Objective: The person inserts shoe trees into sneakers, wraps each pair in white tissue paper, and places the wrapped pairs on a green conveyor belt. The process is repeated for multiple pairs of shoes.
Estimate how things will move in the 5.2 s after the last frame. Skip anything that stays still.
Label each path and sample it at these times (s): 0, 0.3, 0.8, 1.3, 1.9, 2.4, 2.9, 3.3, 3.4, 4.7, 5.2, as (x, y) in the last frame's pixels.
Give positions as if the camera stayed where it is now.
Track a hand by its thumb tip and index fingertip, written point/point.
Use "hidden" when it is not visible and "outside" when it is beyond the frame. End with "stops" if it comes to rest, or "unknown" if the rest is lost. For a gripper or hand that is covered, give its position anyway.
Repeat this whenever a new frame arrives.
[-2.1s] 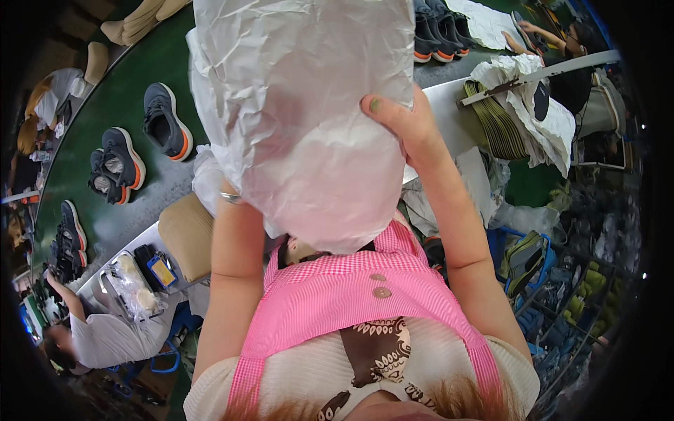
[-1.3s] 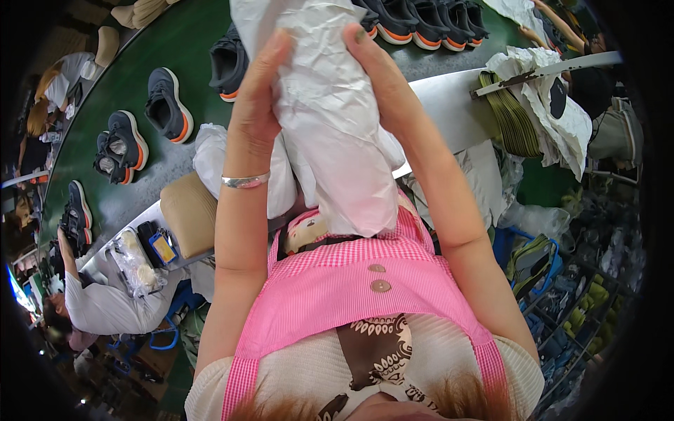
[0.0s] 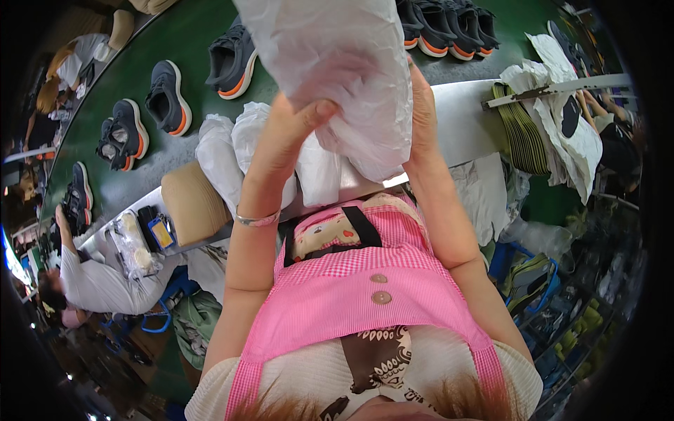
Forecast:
tissue-wrapped shoe form: (342, 79) (299, 86) (217, 104) (159, 120) (167, 98) (170, 98) (180, 98) (179, 106) (174, 105) (220, 74) (210, 72)
gray sneaker with orange heel: (168, 98) (168, 98) (168, 98) (163, 95) (169, 98) (163, 102) (174, 106) (173, 102) (175, 104) (220, 78) (211, 75)
left hand: (337, 106)/(329, 68) (303, 100)/(305, 86) (215, 113)/(234, 102) (163, 104)/(150, 92) (173, 98)/(174, 96) (166, 96)/(164, 93) (165, 92)/(169, 82) (167, 103)/(155, 93) (172, 110)/(152, 104) (220, 84)/(209, 52) (161, 168)/(157, 149)
right hand: (402, 59)/(374, 59) (350, 73)/(341, 67) (247, 126)/(271, 70) (174, 126)/(183, 90) (173, 94)/(184, 74) (177, 103)/(175, 78) (182, 110)/(183, 81) (177, 107)/(175, 86) (175, 107)/(176, 88) (405, 138)/(403, 136) (401, 138)/(406, 117)

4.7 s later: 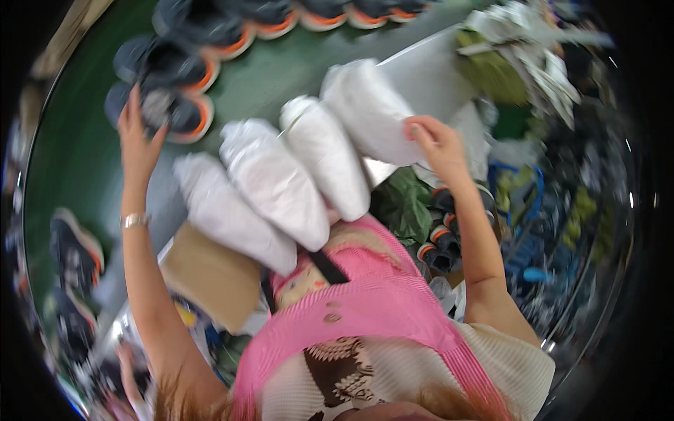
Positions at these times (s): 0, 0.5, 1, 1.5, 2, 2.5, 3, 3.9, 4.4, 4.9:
tissue-wrapped shoe form: (156, 107) (145, 114) (128, 126) (125, 112) (121, 101) (116, 117) stops
gray sneaker with orange heel: (158, 113) (147, 117) (131, 126) (132, 118) (132, 107) (130, 116) stops
black insole: hidden hidden hidden hidden (565, 83) (545, 70) (558, 71) (579, 103) (537, 80) hidden
stack of white tissue paper: (527, 53) (527, 53) (527, 53) (527, 53) (527, 53) (527, 53) (548, 88) (498, 149) (452, 113) (436, 120)
left hand: (160, 121)/(133, 86) (153, 286)/(128, 256) (182, 151)/(162, 120) (176, 85)/(161, 81) (170, 72)/(149, 65) (543, 95)/(518, 94) (534, 76)/(528, 74) (458, 140)/(448, 139) (400, 135)/(389, 131) (444, 128)/(457, 81)
right hand: (416, 125)/(411, 123) (406, 123)/(403, 97) (431, 140)/(434, 116) (464, 210)/(463, 203) (479, 194)/(478, 188) (550, 72)/(554, 75) (572, 76)/(567, 79) (583, 113)/(580, 107) (548, 83)/(547, 79) (422, 132)/(428, 102)

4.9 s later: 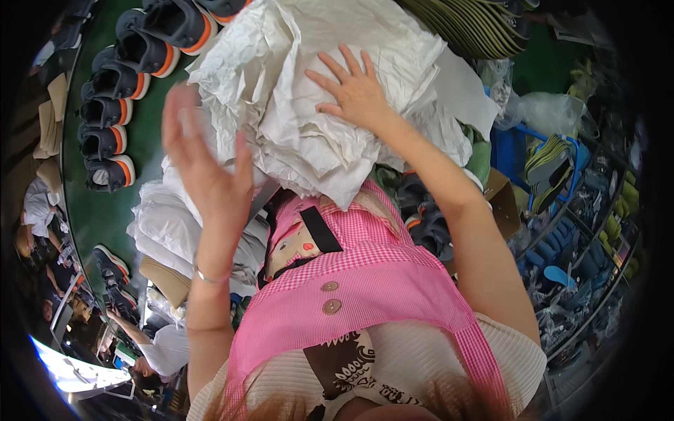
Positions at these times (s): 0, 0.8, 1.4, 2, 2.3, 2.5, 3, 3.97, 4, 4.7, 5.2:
stack of white tissue paper: (316, 95) (300, 86) (264, 100) stops
tan cardboard shoe form: hidden hidden hidden (184, 275) (188, 279) (188, 278) (174, 287) (171, 300) (169, 302) (170, 318) (177, 322)
left hand: (251, 132)/(208, 89) (271, 107)/(252, 93) (148, 264)/(150, 255) (155, 265)/(159, 252) (162, 255)/(171, 246) (162, 254)/(172, 245) (147, 257)/(154, 241) (165, 288)/(144, 291) (160, 288)/(141, 291) (165, 307)/(153, 311) (173, 318)/(165, 319)
right hand: (321, 108)/(310, 73) (306, 70)/(301, 62) (143, 180)/(135, 173) (163, 273)/(151, 266) (164, 275)/(155, 266) (163, 274)/(155, 264) (149, 292)/(146, 281) (145, 281)/(147, 280) (142, 284)/(143, 283) (155, 306)/(162, 309) (162, 313)/(168, 316)

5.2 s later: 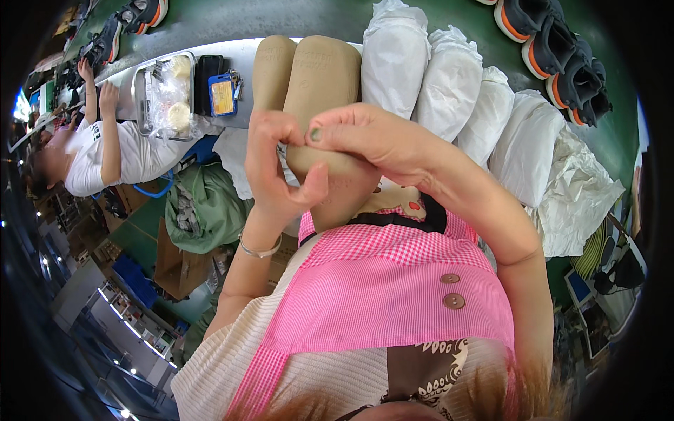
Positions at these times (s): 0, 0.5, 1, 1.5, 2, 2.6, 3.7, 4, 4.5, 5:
tan cardboard shoe form: (335, 179) (479, 59) (463, 159) (529, 169) (582, 215) hidden hidden hidden hidden hidden
tan cardboard shoe form: hidden (267, 124) (325, 77) stops
white tissue paper sheet: hidden hidden hidden (568, 209) (553, 219) (594, 235) (577, 207) (589, 204) (582, 204) (604, 166)
left hand: (329, 162)/(295, 140) (247, 48)/(252, 61) (277, 41)/(278, 16) (530, 174)/(517, 154) (591, 212)/(584, 206) (606, 226)/(610, 221) (588, 172)/(588, 185) (630, 119)/(626, 116) unknown
right hand: (316, 129)/(314, 147) (562, 22)/(542, 3) (522, 115)/(503, 105) (574, 233)/(572, 227) (579, 244)/(574, 243) unknown

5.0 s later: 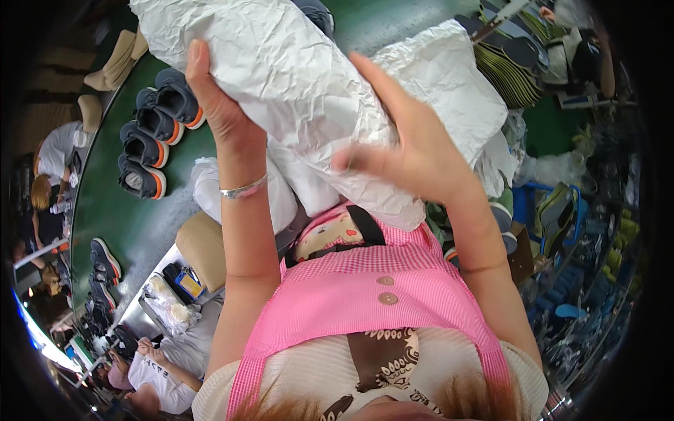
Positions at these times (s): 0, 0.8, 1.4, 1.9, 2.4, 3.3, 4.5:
gray sneaker with orange heel: (143, 146) (143, 146) (143, 146) (143, 146) (137, 159) (160, 177) (155, 187)
white tissue paper sheet: (295, 95) (270, 97) (302, 85) (187, 126) (155, 139) (138, 185) (149, 188)
left hand: (196, 43)/(235, 12) (237, 118)/(255, 104) (312, 102)/(309, 94) (189, 126)/(213, 114) (155, 164)/(150, 160) (149, 182)/(140, 167) (138, 190)/(136, 179)
right hand: (325, 144)/(346, 72) (383, 95)/(328, 86) (349, 58)/(329, 66) (232, 152)/(235, 105) (193, 142)/(194, 113) (142, 174)/(161, 159) (156, 188)/(147, 170)

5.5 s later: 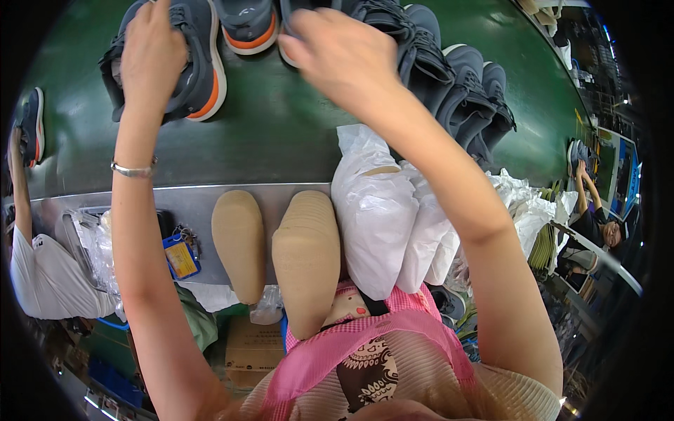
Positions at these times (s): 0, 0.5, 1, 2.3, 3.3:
gray sneaker with orange heel: (118, 74) (132, 60) stops
gray sneaker with orange heel: (190, 61) (157, 64) stops
gray sneaker with orange heel: (247, 23) (270, 23) (457, 131) (422, 98) (408, 95)
gray sneaker with orange heel: (300, 21) (349, 52) (483, 131) stops
gray sneaker with orange heel: hidden (384, 74) (499, 111) (498, 121) (498, 121)
tan cardboard shoe form: (307, 261) (307, 261) (307, 261) (307, 261) (295, 266)
white tissue paper sheet: (162, 65) (141, 64) stops
left hand: (181, 30)/outside (307, 44)/(281, 40) (464, 125)/(449, 104) (410, 55)/(397, 61) (230, 194)/(230, 190)
right hand: (280, 54)/(301, 34) (399, 109)/(403, 88) (499, 140)/(504, 125) (421, 40)/(415, 47) (238, 232)/(238, 226)

